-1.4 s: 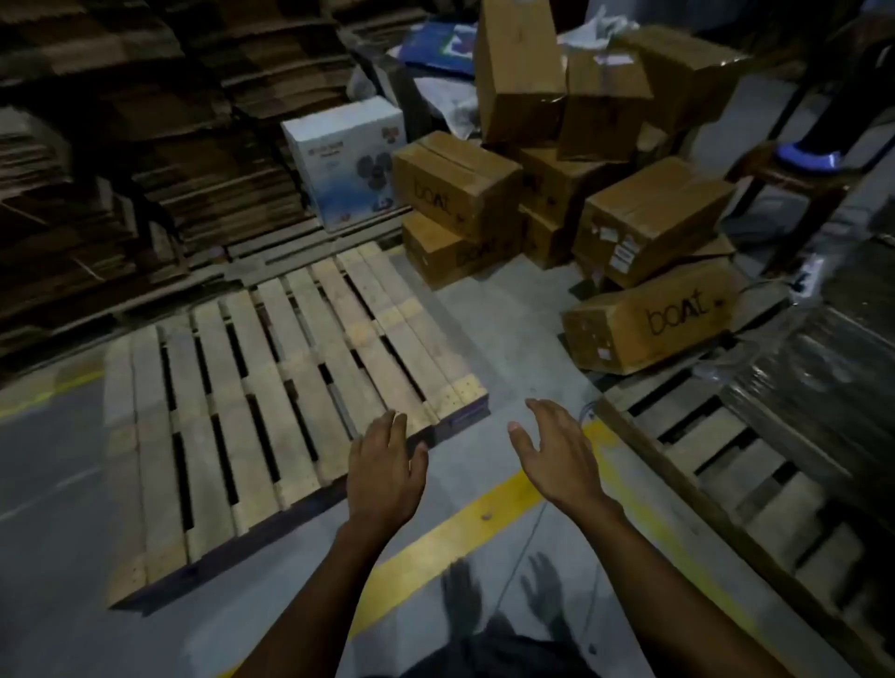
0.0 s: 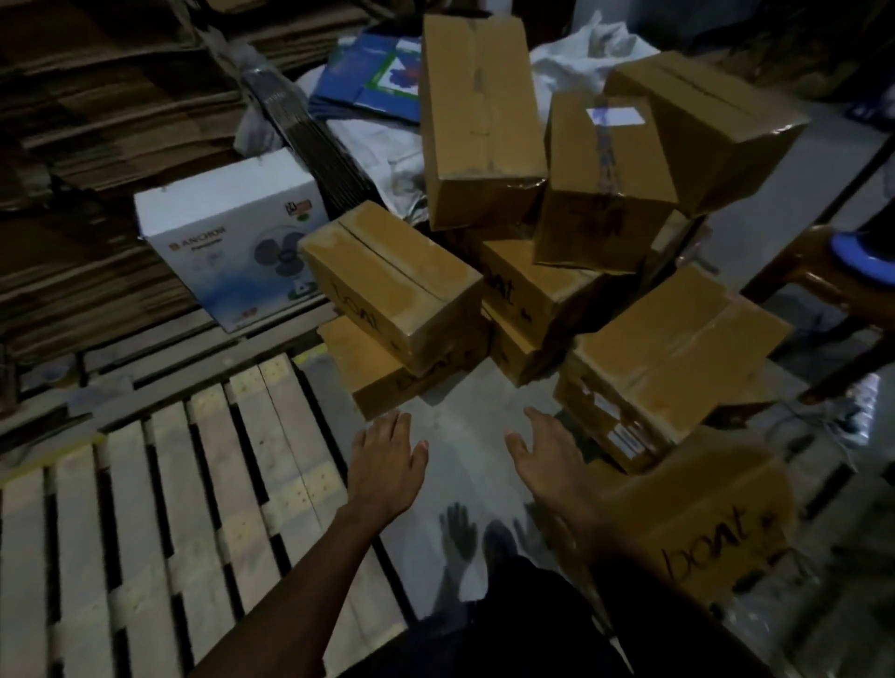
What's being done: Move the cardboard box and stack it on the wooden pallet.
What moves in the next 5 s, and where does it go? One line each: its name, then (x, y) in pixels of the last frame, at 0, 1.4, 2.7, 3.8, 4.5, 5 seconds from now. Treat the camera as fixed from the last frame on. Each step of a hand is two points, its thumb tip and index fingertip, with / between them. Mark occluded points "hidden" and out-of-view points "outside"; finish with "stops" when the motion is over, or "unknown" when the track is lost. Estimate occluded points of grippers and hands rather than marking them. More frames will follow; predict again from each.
plain cardboard box with clear tape: (482, 120) (483, 93) (457, 99) (310, 375) outside outside
left hand: (424, 438)/(405, 424) (441, 82)/(427, 100) (430, 70)/(401, 91) (321, 396)/(259, 485) outside unknown
right hand: (509, 428)/(530, 405) (506, 63)/(524, 78) (486, 55)/(509, 57) (284, 308)/(237, 263) outside outside

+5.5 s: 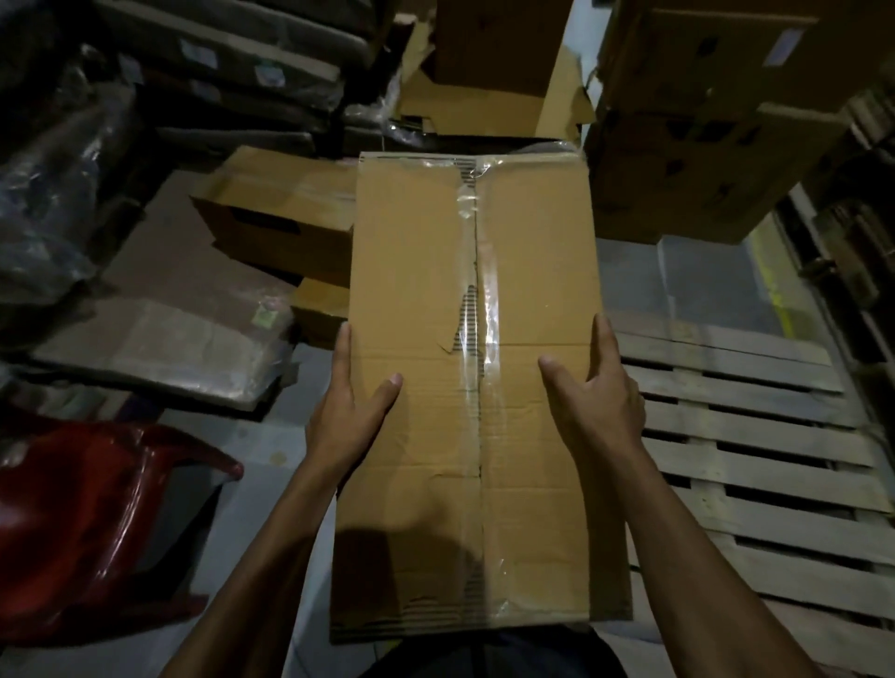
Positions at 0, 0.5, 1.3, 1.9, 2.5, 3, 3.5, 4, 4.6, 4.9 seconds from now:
plain cardboard box with clear tape: (477, 377) (542, 172) (647, 83) (705, 116) (717, 209) (703, 274) (706, 259) (703, 258) (752, 264) (783, 271)
left hand: (400, 373)/(341, 319) (482, 205)/(447, 170) (621, 119)/(625, 96) (679, 157)/(683, 159) (684, 238)/(688, 239) (680, 286)/(689, 279) (643, 282)/(645, 283) (632, 280)/(629, 284) (693, 275)/(691, 277) (718, 282)/(719, 284)
right hand: (546, 353)/(610, 312) (584, 221)/(631, 209) (691, 164)/(745, 178) (719, 217)/(754, 252) (702, 294)/(709, 326) (698, 337)/(713, 362) (649, 342)/(639, 361) (638, 346)/(632, 352) (711, 354)/(710, 360) (736, 361)/(738, 369)

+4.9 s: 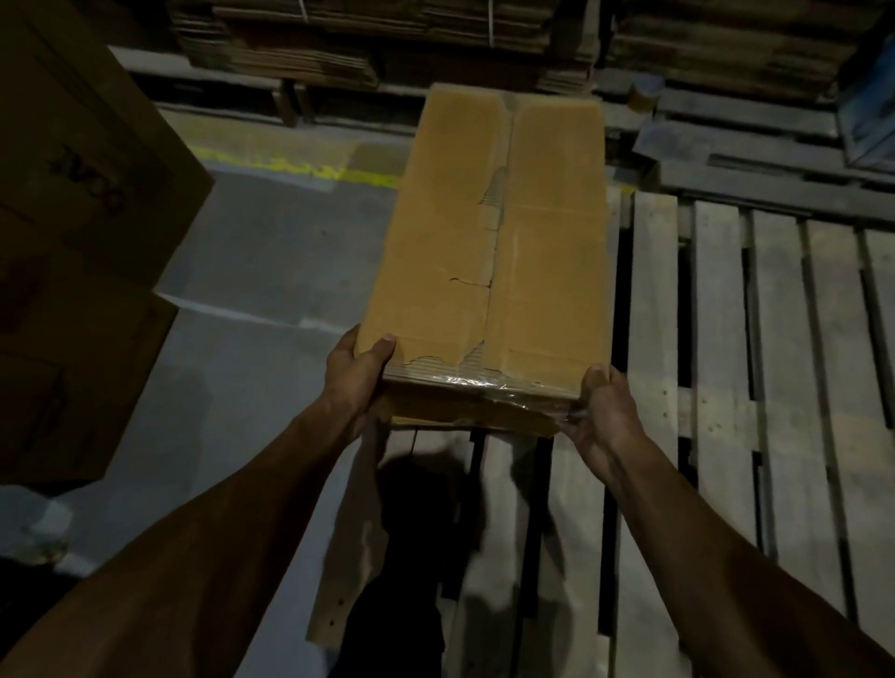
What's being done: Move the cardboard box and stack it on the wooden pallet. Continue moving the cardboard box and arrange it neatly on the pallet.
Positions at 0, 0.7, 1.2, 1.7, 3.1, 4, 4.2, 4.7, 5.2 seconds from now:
plain cardboard box with clear tape: (494, 252) (502, 194) (505, 185) (504, 181) (494, 219) stops
left hand: (388, 336)/(381, 324) (409, 294)/(394, 258) (410, 277)/(391, 245) (401, 290)/(389, 250) (409, 410)/(378, 394) unknown
right hand: (593, 370)/(590, 360) (555, 315)/(571, 301) (556, 301)/(574, 290) (555, 296)/(589, 286) (604, 465)/(610, 456) unknown

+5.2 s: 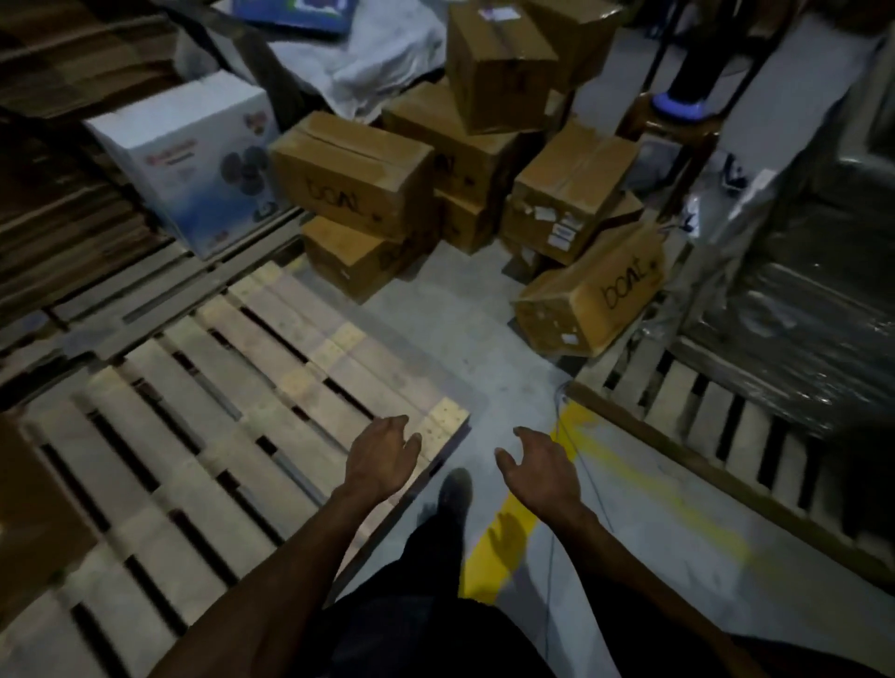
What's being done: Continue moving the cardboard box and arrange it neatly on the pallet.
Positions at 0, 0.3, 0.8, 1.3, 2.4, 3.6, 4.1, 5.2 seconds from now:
cardboard box with white label and blue printed tape: (501, 67) (501, 67) (501, 67) (501, 67) (498, 59) (477, 95) (435, 96) (382, 151)
left hand: (416, 432)/(400, 421) (441, 323)/(425, 327) (448, 208)/(430, 220) (439, 119)/(427, 132) (470, 11)/(454, 28) (463, 27)/(443, 44) (408, 22)/(388, 40) (385, 82)/(334, 103)
right hand: (498, 447)/(519, 425) (525, 327)/(540, 319) (511, 200)/(521, 200) (491, 106)/(493, 110) (518, 2)/(534, 19) (500, 23)/(522, 35) (456, 14)/(480, 17) (397, 64)/(389, 43)

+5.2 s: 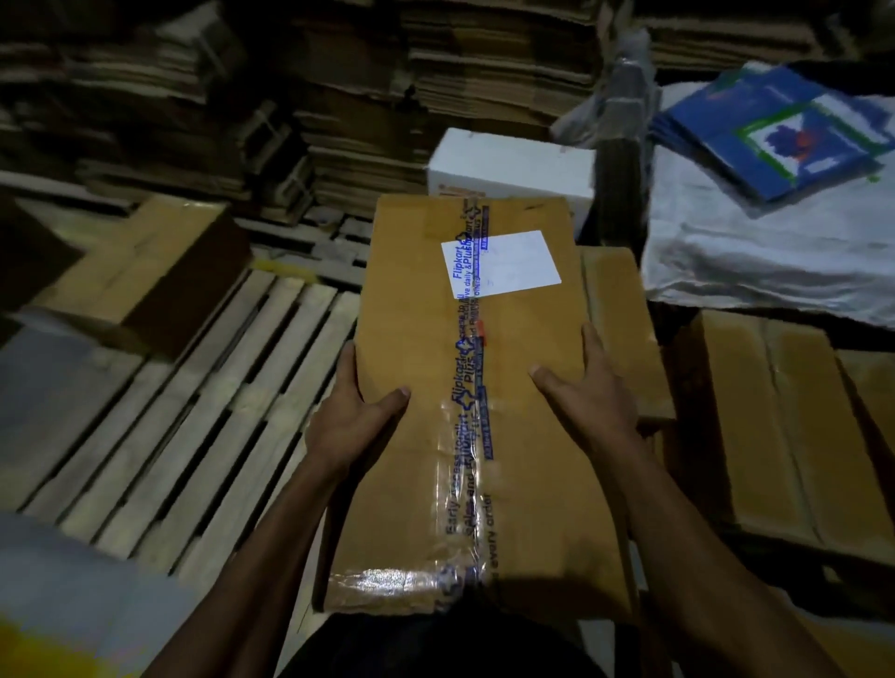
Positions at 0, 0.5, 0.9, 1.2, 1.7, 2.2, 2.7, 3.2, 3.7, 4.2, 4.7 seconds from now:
cardboard box with white label and blue printed tape: (473, 398) (220, 514) outside outside outside outside outside outside (127, 298) (212, 312) (239, 300)
left hand: (416, 385)/(362, 338) (131, 543)/(44, 511) outside outside outside outside outside outside (17, 253)/(29, 237) (136, 279)/(135, 266) (165, 268)/(163, 255)
right hand: (534, 364)/(591, 321) (282, 438)/(329, 366) outside/(59, 462) outside outside outside outside outside (86, 259)/(129, 256) (194, 288)/(223, 284) (212, 273)/(247, 273)

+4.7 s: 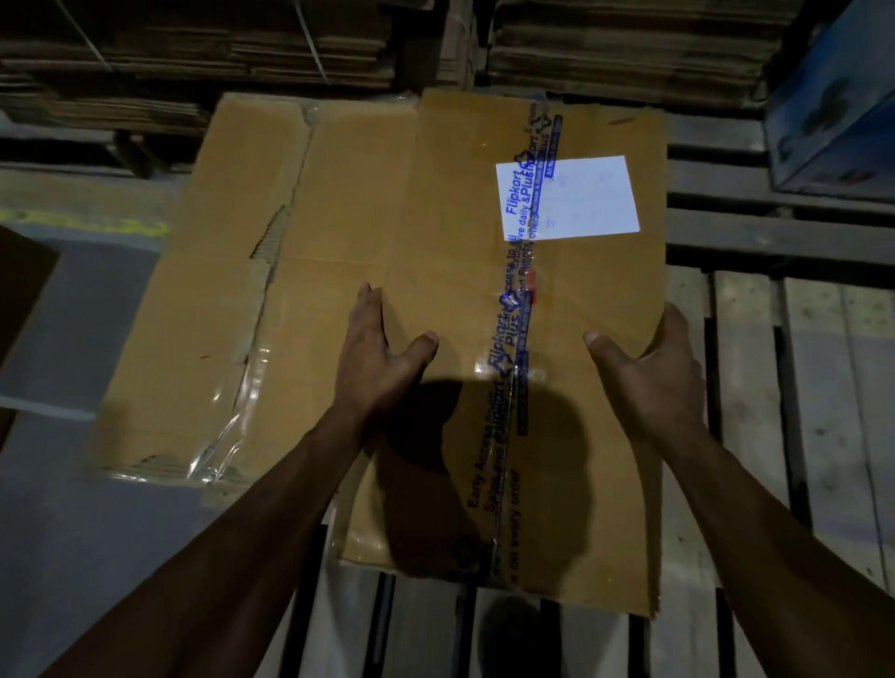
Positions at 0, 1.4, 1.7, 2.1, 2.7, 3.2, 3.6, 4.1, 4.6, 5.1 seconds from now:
cardboard box with white label and blue printed tape: (520, 343) (512, 319) (513, 309) (511, 297) (503, 316) stops
left hand: (435, 334)/(372, 281) (390, 527)/(352, 404) (372, 524)/(354, 406) (369, 497)/(350, 411) (360, 537)/(343, 457) outside unknown
right hand: (590, 329)/(643, 302) (449, 551)/(470, 467) (449, 541)/(470, 458) (449, 521)/(467, 440) (471, 548)/(481, 492) unknown

